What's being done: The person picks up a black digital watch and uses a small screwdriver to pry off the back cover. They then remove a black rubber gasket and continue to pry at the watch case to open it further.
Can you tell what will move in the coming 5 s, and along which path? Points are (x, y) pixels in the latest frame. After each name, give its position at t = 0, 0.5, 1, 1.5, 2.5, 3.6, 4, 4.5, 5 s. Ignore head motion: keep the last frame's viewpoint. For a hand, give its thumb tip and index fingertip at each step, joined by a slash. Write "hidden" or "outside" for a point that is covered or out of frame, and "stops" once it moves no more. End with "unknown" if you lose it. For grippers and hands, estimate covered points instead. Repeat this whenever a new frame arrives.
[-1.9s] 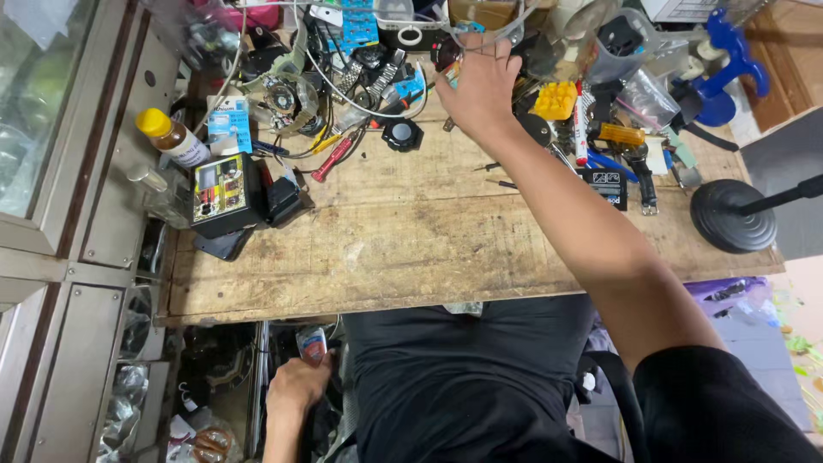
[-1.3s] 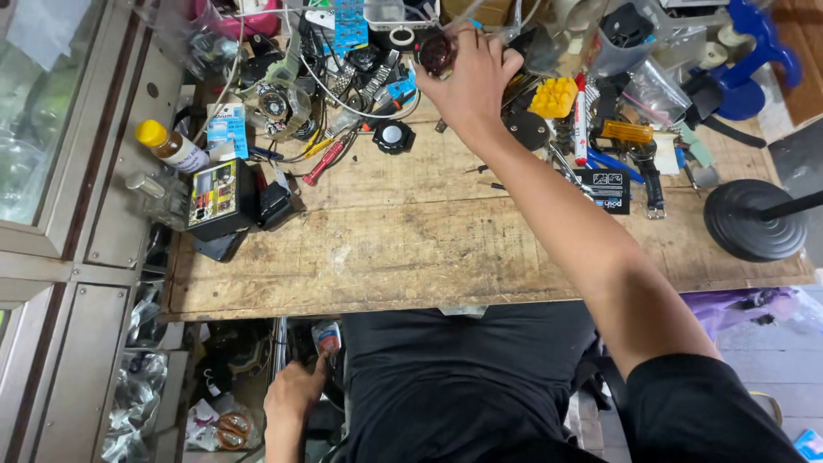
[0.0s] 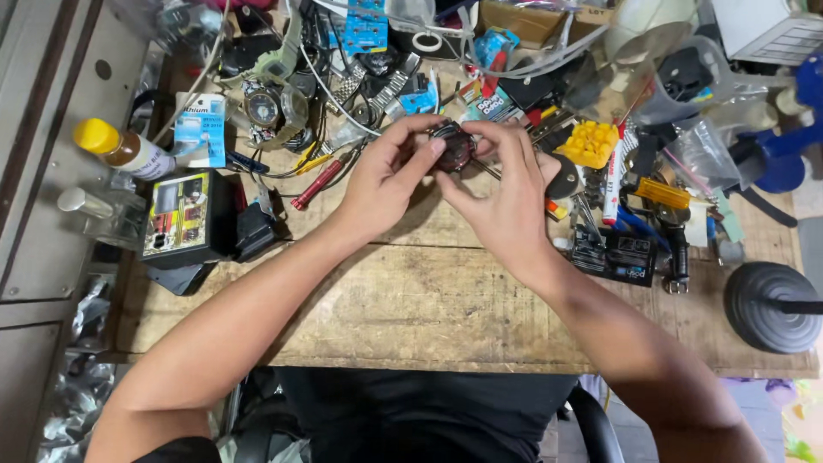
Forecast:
black digital watch with red bezel: (451, 147) (446, 153) (446, 153) (445, 154) (441, 168) (443, 157) stops
right hand: (440, 175)/(466, 126) (433, 179)/(462, 131) (430, 177)/(463, 130) (428, 181)/(462, 131) (424, 195)/(470, 157) (428, 188)/(485, 141) (428, 188)/(471, 144) stops

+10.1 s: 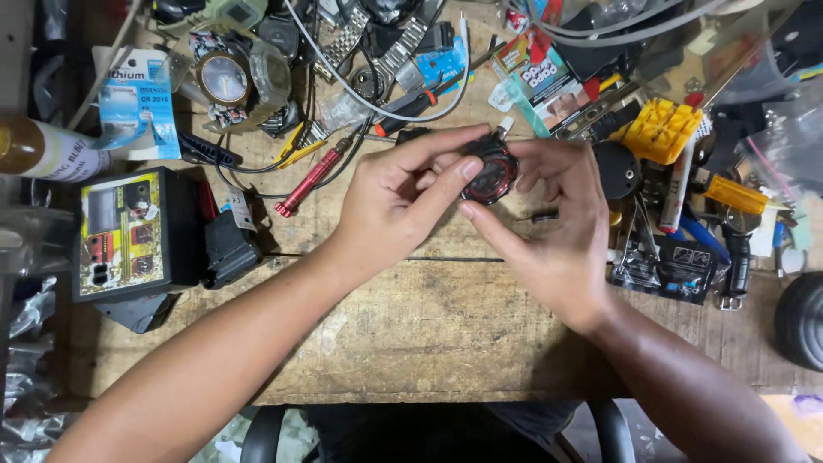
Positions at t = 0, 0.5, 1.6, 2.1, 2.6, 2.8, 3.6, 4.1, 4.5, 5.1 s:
black digital watch with red bezel: (489, 174) (485, 166) (485, 9) (489, 20) (483, 21) (482, 14) (489, 2) (482, 11) (485, 13) (488, 18)
left hand: (474, 172)/(488, 132) (469, 159)/(485, 123) (458, 160)/(447, 96) (463, 150)/(431, 103) (409, 118)/(399, 111) (399, 115)/(384, 111) (370, 138)/(363, 126) (410, 143)/(381, 134) stops
right hand: (466, 205)/(518, 148) (462, 196)/(514, 141) (458, 37)/outside (462, 44)/outside (454, 45)/outside (458, 32)/outside (485, 14)/outside (501, 0)/outside (506, 6)/outside (512, 12)/outside

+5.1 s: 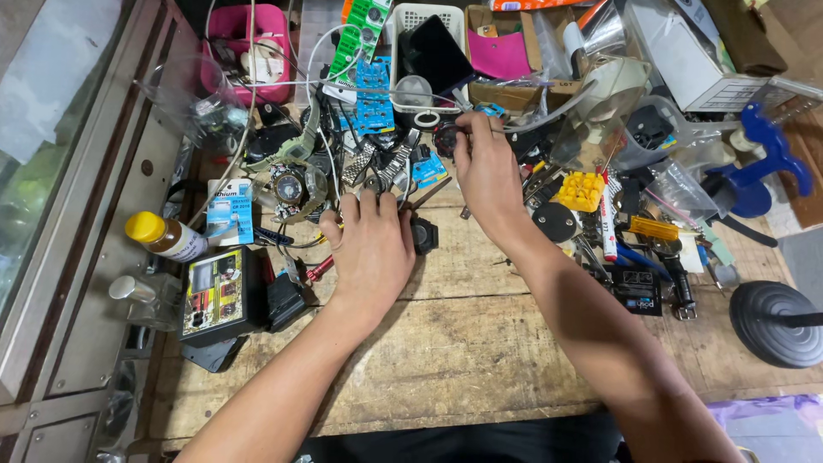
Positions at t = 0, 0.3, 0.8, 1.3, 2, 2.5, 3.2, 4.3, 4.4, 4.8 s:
black watch case with silver back: (422, 234) (422, 234) (422, 234) (473, 266) (472, 257) (460, 255) (458, 246) stops
small black screwdriver: (505, 262) (505, 262) (505, 262) (505, 262) (519, 257) (491, 240) (491, 257) (482, 264) stops
left hand: (407, 220)/(388, 213) (406, 220)/(388, 214) (446, 253)/(411, 212) (486, 287)/(470, 248) (468, 299)/(474, 245) (462, 290)/(460, 250) (455, 286)/(453, 232) (457, 278)/(445, 244) stops
right hand: (463, 136)/(461, 124) (458, 143)/(459, 122) (466, 178)/(462, 141) (512, 227)/(507, 216) (515, 268)/(515, 256) (498, 236)/(491, 231) (497, 246)/(511, 231) (481, 262)/(501, 253) (482, 265)/(499, 257) (488, 256)/(493, 244)

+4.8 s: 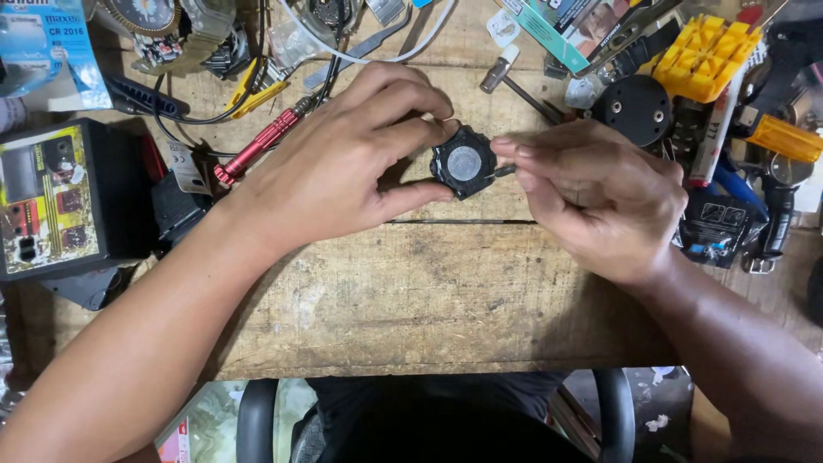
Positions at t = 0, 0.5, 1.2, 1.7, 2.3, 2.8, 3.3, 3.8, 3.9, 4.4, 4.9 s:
small black screwdriver: (503, 170) (498, 173) (497, 171) (497, 172) (493, 173) (493, 172) (508, 169) (485, 179) (484, 181) (480, 188) (474, 191)
right hand: (513, 170)/(528, 156) (506, 174)/(521, 161) (499, 185)/(519, 174) (507, 171)/(522, 154) (496, 180)/(507, 172) (498, 177)/(500, 174) (520, 168)/(533, 148) (489, 187)/(501, 163) (486, 192)/(500, 169) (482, 204)/(501, 186) (471, 201)/(454, 190)

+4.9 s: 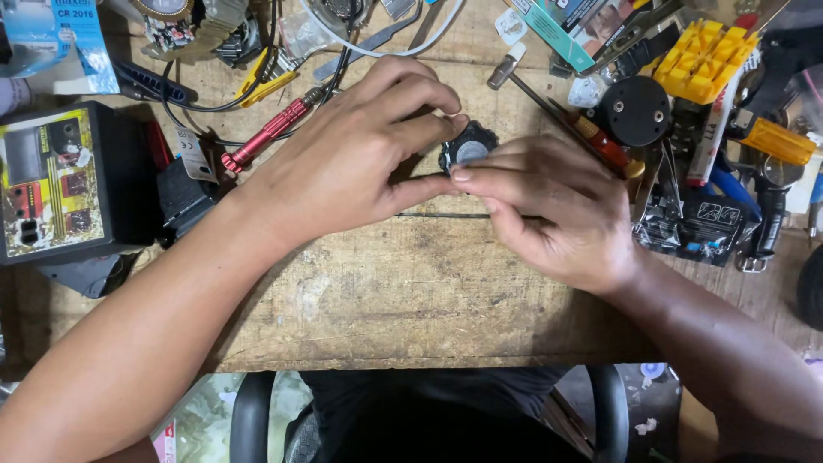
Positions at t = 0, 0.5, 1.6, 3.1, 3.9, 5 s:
left hand: (464, 186)/(451, 135) (464, 195)/(450, 136) (463, 196)/(451, 136) (466, 184)/(476, 122) stops
right hand: (482, 192)/(466, 181) (487, 183)/(483, 175) (495, 182)/(492, 159) (469, 204)/(477, 186) (472, 196)/(478, 182) (467, 211)/(472, 189)

